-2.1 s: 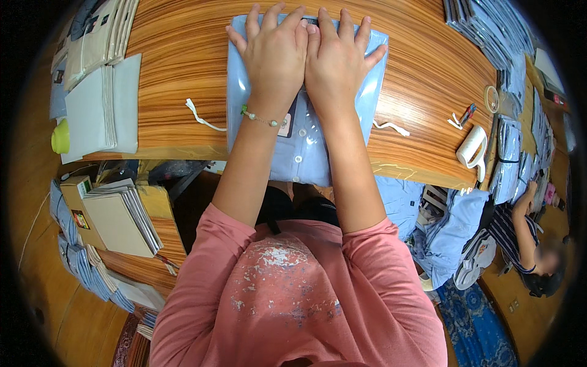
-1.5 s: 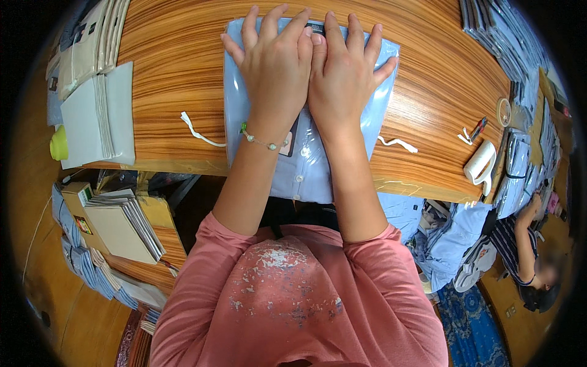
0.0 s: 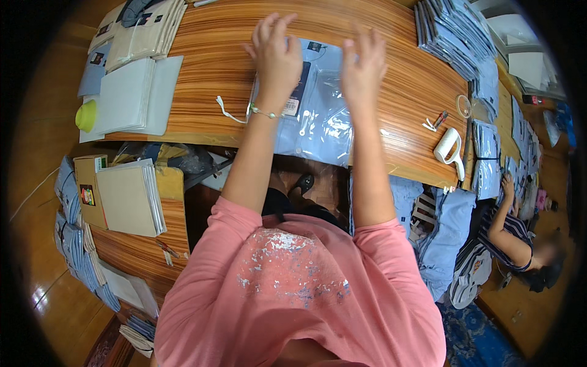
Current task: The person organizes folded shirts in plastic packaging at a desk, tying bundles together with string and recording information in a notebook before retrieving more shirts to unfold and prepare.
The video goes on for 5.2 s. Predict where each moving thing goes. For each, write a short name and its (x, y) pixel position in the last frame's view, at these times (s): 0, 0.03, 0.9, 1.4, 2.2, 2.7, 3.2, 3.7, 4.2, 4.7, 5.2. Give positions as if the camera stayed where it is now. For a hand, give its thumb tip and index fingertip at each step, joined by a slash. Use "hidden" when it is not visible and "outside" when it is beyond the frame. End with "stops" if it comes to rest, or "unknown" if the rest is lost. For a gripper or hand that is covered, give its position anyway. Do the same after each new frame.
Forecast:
left hand: (296, 36)/(297, 18) (299, 40)/(300, 23) (303, 58)/(302, 41) (303, 57)/(302, 41) (304, 47)/(302, 33) (302, 69)/(303, 60) (263, 39)/(264, 48) (225, 98)/(230, 97) (242, 149)/(245, 125) (254, 143)/(250, 132) (252, 141)/(250, 134)
right hand: (346, 39)/(354, 22) (336, 42)/(345, 25) (305, 56)/(308, 44) (305, 57)/(308, 45) (313, 48)/(320, 37) (328, 64)/(334, 61) (377, 67)/(370, 77) (374, 119)/(368, 114) (328, 164)/(353, 136) (328, 154)/(344, 140) (327, 154)/(340, 143)

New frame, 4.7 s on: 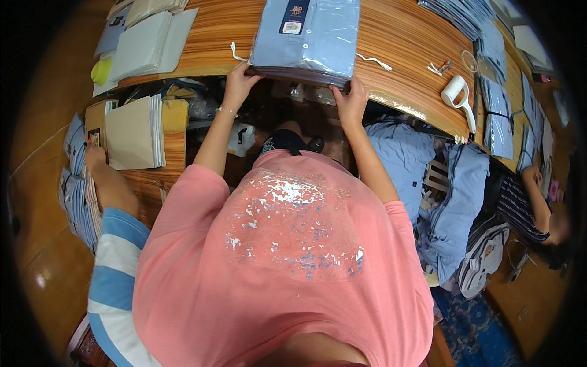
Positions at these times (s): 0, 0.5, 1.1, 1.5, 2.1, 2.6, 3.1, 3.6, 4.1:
white string: (238, 57) (238, 57) (238, 57) (238, 57) (238, 57) (238, 57) (246, 58) (242, 30) (266, 18)
left hand: (260, 75)/(257, 66) (258, 74)/(256, 67) (256, 74)/(255, 67) (254, 74)/(256, 68) (260, 69)/(256, 59) (258, 73)/(255, 64) (241, 53)/(241, 48) (216, 26)/(214, 30) (305, 19)/(302, 25)
right hand: (333, 86)/(348, 73) (332, 87)/(344, 76) (334, 86)/(347, 77) (333, 84)/(345, 77) (327, 86)/(345, 75) (330, 86)/(347, 75) (377, 65)/(381, 62) (394, 60)/(399, 63) (338, 16)/(343, 23)

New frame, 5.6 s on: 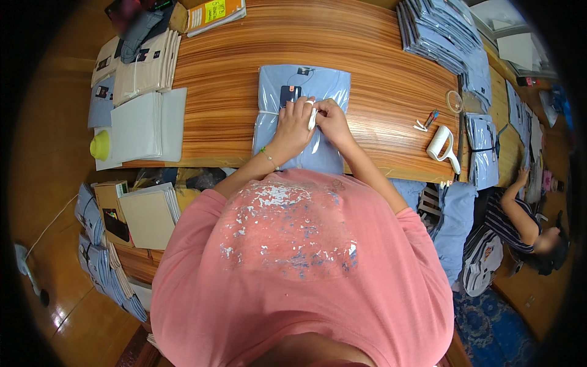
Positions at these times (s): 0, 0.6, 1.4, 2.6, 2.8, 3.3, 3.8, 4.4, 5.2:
white string: (310, 113) (315, 120) (314, 121) (315, 115) (319, 116) (328, 116) (325, 116) (345, 117) (355, 113)
left hand: (314, 124)/(314, 101) (315, 119)/(314, 99) (315, 113)/(312, 112) (308, 111)/(304, 105) (316, 109)/(307, 111) (320, 93)/(320, 110) (311, 89)/(312, 106) (336, 125)/(334, 118) (344, 118)/(340, 118)
right hand: (314, 112)/(310, 109) (334, 95)/(335, 95) (324, 119)/(327, 119) (350, 118)/(347, 116) (347, 125)/(346, 124) (344, 118)/(340, 120) (347, 122)/(349, 126) (335, 121)/(335, 122) (357, 108)/(351, 117)

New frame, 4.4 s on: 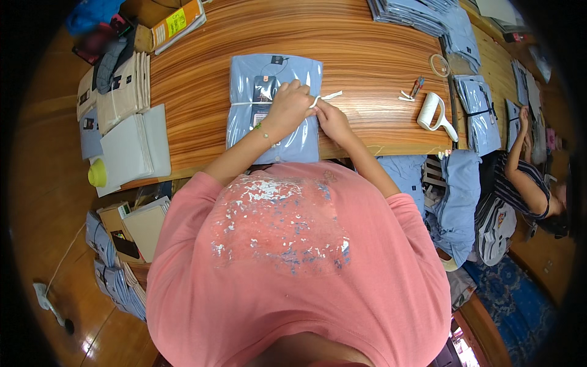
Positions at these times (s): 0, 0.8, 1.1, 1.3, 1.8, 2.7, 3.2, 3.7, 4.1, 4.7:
small red and blue thread snips: (416, 86) (416, 86) (416, 86) (416, 86) (416, 86) (416, 86) (416, 86) (410, 78) (408, 81) (401, 82)
left hand: (312, 111)/(310, 105) (319, 102)/(316, 103) (318, 100)/(312, 104) (316, 97)/(313, 101) (312, 103)/(314, 100) (310, 96)/(318, 95) (318, 107)/(321, 96) (311, 106)/(297, 100) (306, 118)/(296, 117) (305, 103)/(302, 82)
right hand: (313, 107)/(314, 108) (330, 90)/(326, 100) (320, 96)/(318, 95) (318, 103)/(321, 99) (319, 117)/(319, 119) (322, 90)/(322, 90) (393, 79)/(403, 76) (407, 85)/(412, 78) (402, 83)/(406, 77) (315, 96)/(312, 91)

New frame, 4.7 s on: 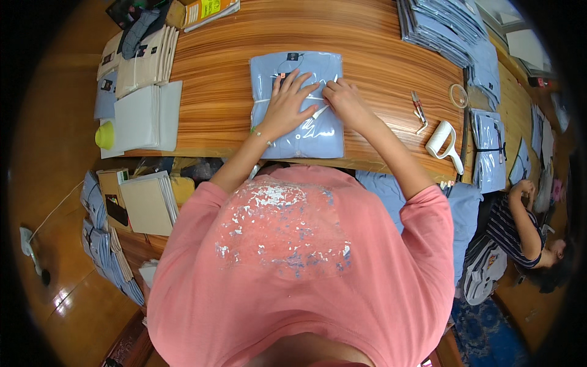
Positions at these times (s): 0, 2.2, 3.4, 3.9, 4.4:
stack of packaged light blue shirts: (297, 104) (321, 86) (363, 23) stops
white string: (318, 99) (363, 7) stops
notebook with orange cover: (211, 11) (211, 11) (211, 10) (247, 56) (258, 85)
left hand: (317, 107)/(318, 86) (284, 105)/(272, 83) (214, 25)/(222, 11) (249, 53)/(258, 42) (223, 81)/(223, 75)
right hand: (328, 102)/(327, 97) (357, 102)/(370, 89) (396, 84)/(394, 81) (300, 93)/(302, 80) (299, 72)/(305, 60)

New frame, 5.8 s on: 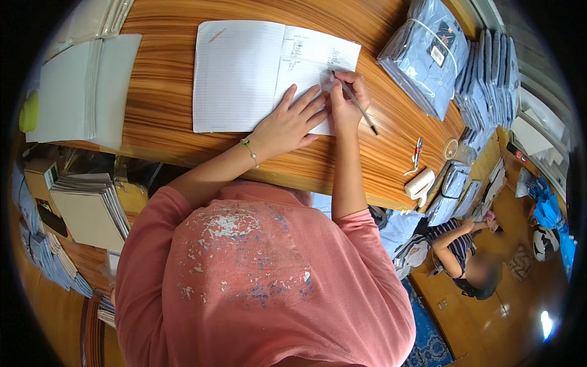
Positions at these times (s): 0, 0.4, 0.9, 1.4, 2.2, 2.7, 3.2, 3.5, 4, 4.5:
notebook with orange cover: (277, 79) (277, 79) (277, 79) (277, 79) (277, 79) (277, 79) (277, 79) (276, 80) (312, 80) outside
black ballpoint pen: (355, 103) (352, 108) (352, 104) (354, 104) (353, 103) (354, 103) (284, 85) (284, 83) hidden hidden
left hand: (316, 137)/(325, 110) (315, 137)/(322, 112) (316, 137)/(323, 112) (316, 138)/(323, 111) (317, 138)/(324, 111) (316, 137)/(325, 110) (203, 77)/(182, 62) (208, 62)/(198, 52) (339, 90)/(307, 57) (282, 34)/(298, 12)
right hand: (337, 82)/(338, 79) (332, 85)/(336, 83) (331, 84)/(333, 82) (331, 84)/(334, 82) (333, 82)/(335, 81) (337, 81)/(339, 81) (284, 106)/(293, 87) (282, 102)/(291, 81) (323, 107)/(319, 91) (373, 183)/(374, 175)

